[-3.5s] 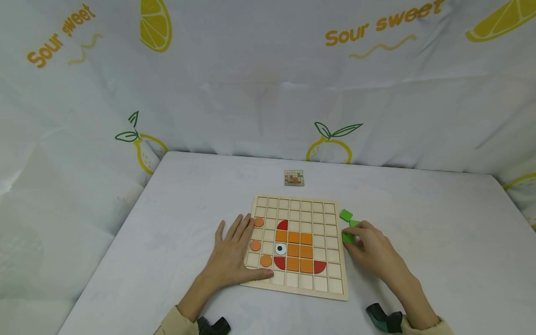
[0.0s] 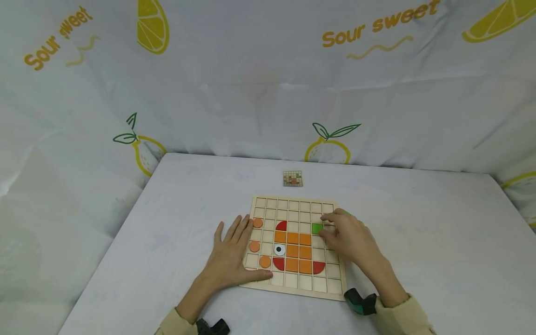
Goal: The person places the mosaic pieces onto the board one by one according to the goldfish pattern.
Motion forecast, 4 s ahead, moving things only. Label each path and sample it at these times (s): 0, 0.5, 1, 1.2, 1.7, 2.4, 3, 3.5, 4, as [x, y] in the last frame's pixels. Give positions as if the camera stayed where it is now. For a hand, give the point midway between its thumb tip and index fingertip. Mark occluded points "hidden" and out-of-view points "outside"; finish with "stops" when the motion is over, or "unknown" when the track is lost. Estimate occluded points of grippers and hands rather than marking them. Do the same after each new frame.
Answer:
green square tile: [354, 225] [354, 225] [354, 224] [354, 225] [353, 226] [342, 223] [331, 229] stops
right hand: [328, 228] [348, 223] [360, 228] [359, 230] [358, 231] [346, 228] [335, 231] stops

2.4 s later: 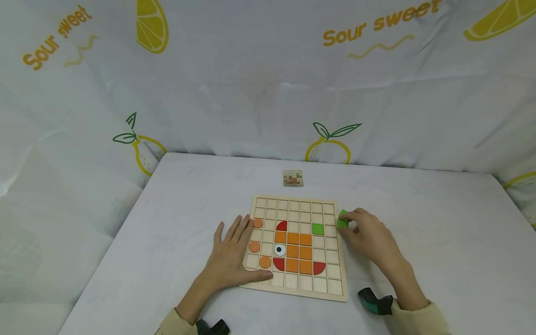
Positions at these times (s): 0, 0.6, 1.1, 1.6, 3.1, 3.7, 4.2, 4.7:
green square tile: [343, 223] [332, 229] stops
green square tile: [343, 214] hidden hidden hidden [346, 216] [347, 215] [339, 210] [322, 215]
right hand: [347, 228] [335, 232] [334, 233] [334, 233] [352, 221] [354, 220] [346, 214] [328, 217]

